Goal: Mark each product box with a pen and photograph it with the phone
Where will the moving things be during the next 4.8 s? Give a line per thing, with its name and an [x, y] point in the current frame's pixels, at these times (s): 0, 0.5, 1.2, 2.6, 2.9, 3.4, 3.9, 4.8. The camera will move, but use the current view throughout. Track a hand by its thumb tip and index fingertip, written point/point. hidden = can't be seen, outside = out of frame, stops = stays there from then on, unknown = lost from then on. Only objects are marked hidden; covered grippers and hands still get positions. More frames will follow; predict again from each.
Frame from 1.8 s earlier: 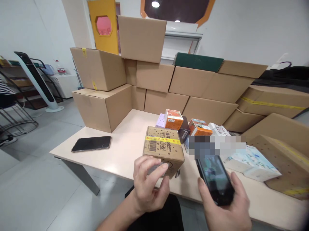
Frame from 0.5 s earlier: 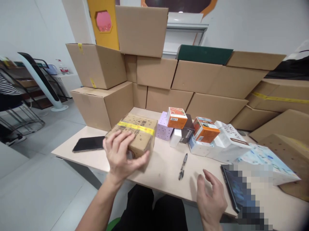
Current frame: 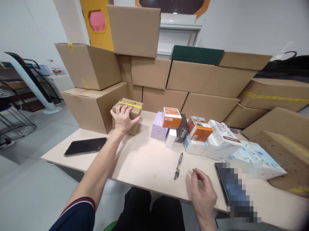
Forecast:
small orange product box: [172, 118] [172, 117] [162, 153] [159, 154] [159, 155] [159, 155] [163, 153] [161, 152]
left hand: [139, 116]/[132, 109] [177, 125]/[170, 111] [163, 164]/[163, 150] [157, 171]/[167, 164] [153, 172]/[149, 158] [155, 171]/[157, 157] [156, 169]/[150, 150] [155, 170]/[156, 154]
right hand: [193, 174]/[195, 170] [192, 173]/[194, 170] [193, 175]/[194, 171] [180, 172]/[180, 167] [179, 173]/[180, 166] [164, 168]/[168, 157] [168, 166]/[169, 158] [165, 168]/[168, 157]

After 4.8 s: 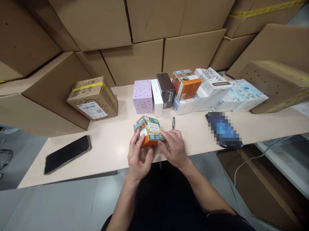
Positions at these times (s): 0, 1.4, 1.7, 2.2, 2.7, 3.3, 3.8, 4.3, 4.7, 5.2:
black smartphone in thick case: [223, 130] [223, 130] [223, 130] [223, 130] [223, 130] [223, 130] [223, 130] [222, 129] [221, 128] [195, 136]
black and clear pen: [173, 124] [190, 129] [176, 116] [155, 119] [151, 120] [154, 120] [174, 136] [168, 138] stops
left hand: [150, 148]/[144, 135] [150, 150]/[151, 141] [150, 150]/[151, 141] [150, 150]/[149, 141] [150, 150]/[150, 141] [150, 149]/[150, 141] [148, 147]/[149, 138] [148, 147]/[148, 136] [149, 147]/[142, 134] [150, 148]/[145, 135]
right hand: [160, 142]/[159, 131] [182, 126]/[177, 122] [155, 121]/[155, 122] [145, 122]/[144, 126] [144, 123]/[143, 127] [147, 120]/[145, 122] [183, 133]/[173, 125] unknown

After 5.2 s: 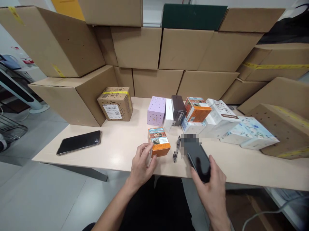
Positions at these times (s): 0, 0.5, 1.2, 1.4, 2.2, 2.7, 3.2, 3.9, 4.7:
black smartphone in thick case: [198, 159] [166, 153] [164, 151] [164, 152] [167, 150] [213, 165] [228, 161] [230, 163] [230, 163]
small orange product box: [159, 142] [152, 145] [153, 147] [151, 148] [153, 145] [159, 142] [159, 139] [118, 123] [117, 126]
left hand: [154, 157]/[153, 143] [154, 160]/[155, 145] [154, 160]/[153, 144] [153, 160]/[151, 144] [152, 159]/[150, 142] [156, 159]/[157, 145] [168, 152]/[170, 141] [128, 130]/[127, 121] [160, 129]/[157, 119]
right hand: [193, 168]/[211, 155] [164, 165]/[178, 151] [161, 163]/[176, 150] [160, 164]/[174, 150] [164, 162]/[180, 149] [208, 172]/[226, 161] [218, 164]/[239, 161] [192, 153]/[196, 147] [195, 154]/[194, 149]

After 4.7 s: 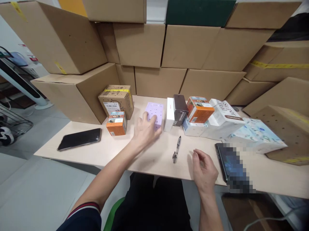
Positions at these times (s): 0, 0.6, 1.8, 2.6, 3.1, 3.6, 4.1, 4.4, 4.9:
black and clear pen: [177, 149] [177, 149] [177, 149] [177, 149] [177, 149] [173, 152] [178, 155] [206, 159] [161, 128]
lilac patterned box: [154, 115] [152, 132] [153, 140] [154, 140] [156, 139] [155, 140] [155, 140] [155, 140] [152, 141]
left hand: [160, 128]/[157, 118] [141, 144]/[143, 133] [138, 140]/[143, 135] [141, 150]/[137, 134] [146, 156]/[134, 132] [146, 155]/[134, 132] [146, 155]/[135, 131] [146, 155]/[136, 132] [150, 152]/[137, 130]
right hand: [195, 155]/[195, 150] [156, 155]/[162, 139] [166, 151]/[165, 145] [166, 157]/[168, 145] [166, 155]/[167, 147] [182, 152]/[177, 143] [185, 156]/[176, 152] [198, 146]/[202, 146] [159, 124]/[159, 127]

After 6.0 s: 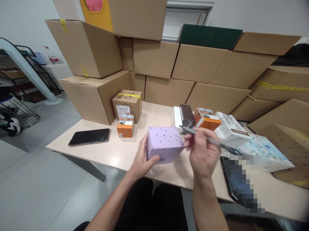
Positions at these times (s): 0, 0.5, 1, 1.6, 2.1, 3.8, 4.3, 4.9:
black smartphone in thick case: [240, 183] [240, 183] [236, 177] [227, 179] [197, 174] [189, 162] [235, 187] [230, 176]
black and clear pen: [210, 140] [185, 153] [186, 158] stops
lilac patterned box: [164, 144] [165, 144] [165, 144] [164, 147] [164, 147] [160, 145] [165, 144] [155, 126]
left hand: [159, 156]/[148, 133] [158, 156]/[148, 134] [157, 155]/[147, 135] [141, 155]/[135, 142] [169, 188]/[170, 166] [151, 155]/[140, 136] [157, 158]/[147, 132] [155, 138]/[151, 124]
right hand: [198, 133]/[194, 131] [188, 155]/[181, 148] [218, 175]/[243, 174] [222, 185]/[243, 178] [189, 187]/[217, 169] [181, 173]/[205, 157] [228, 193]/[253, 185] [219, 178]/[234, 172]

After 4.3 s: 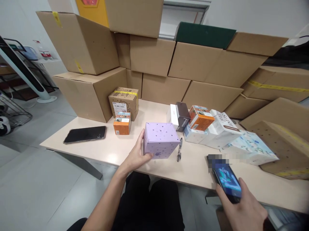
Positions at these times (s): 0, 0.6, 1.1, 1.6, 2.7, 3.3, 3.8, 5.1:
black smartphone in thick case: [226, 179] [221, 169] [223, 172] stops
black and clear pen: [180, 150] [180, 150] [180, 150] [180, 150] [180, 150] [180, 150] hidden [187, 149]
lilac patterned box: [161, 140] [151, 123] [147, 117] [144, 113] stops
flat white power bank box: [173, 116] [173, 116] [173, 116] [170, 117] [157, 141] [154, 142] [160, 138] [154, 140]
left hand: [153, 154]/[144, 129] [151, 135]/[147, 122] [151, 130]/[152, 118] [161, 135]/[161, 132] [140, 138]/[139, 131] [132, 137]/[137, 131] [140, 140]/[143, 139] [138, 140]/[137, 132]
right hand: [219, 184]/[241, 177] [211, 171]/[225, 166] [195, 161]/[202, 152] [167, 132]/[168, 123] [175, 153]/[182, 142] [174, 168]/[179, 144] [180, 154]/[182, 149] [194, 157]/[190, 153]

